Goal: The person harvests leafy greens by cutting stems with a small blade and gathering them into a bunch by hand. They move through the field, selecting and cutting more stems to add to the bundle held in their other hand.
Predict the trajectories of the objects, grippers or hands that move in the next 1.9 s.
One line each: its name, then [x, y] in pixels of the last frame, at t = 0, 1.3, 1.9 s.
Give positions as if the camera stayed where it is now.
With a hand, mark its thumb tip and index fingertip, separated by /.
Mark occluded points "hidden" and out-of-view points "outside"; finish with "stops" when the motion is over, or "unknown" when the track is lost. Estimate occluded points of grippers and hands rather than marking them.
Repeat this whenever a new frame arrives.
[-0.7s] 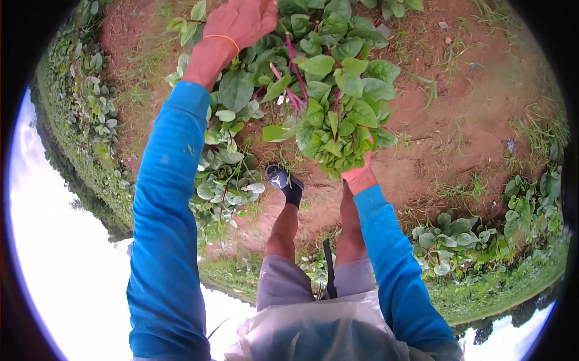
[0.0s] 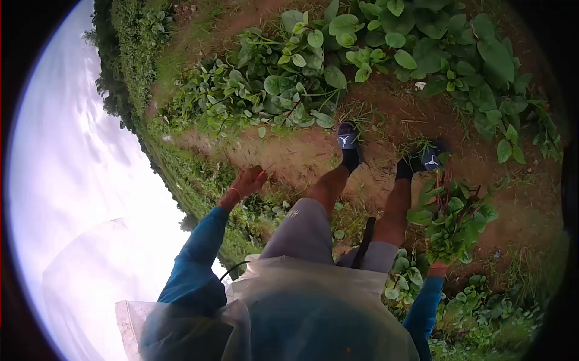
bunch of leafy greens with purple stems: [451, 221] [360, 144] [282, 126]
small red-handled knife: [261, 175] [205, 141] [223, 170]
leafy stem with purple stalk: hidden [194, 129] [211, 146]
left hand: [266, 174]/[259, 175] [201, 137]/[208, 135] [215, 165]/[218, 162]
right hand: [457, 244]/[448, 229] [392, 200]/[378, 177] [290, 174]/[290, 158]

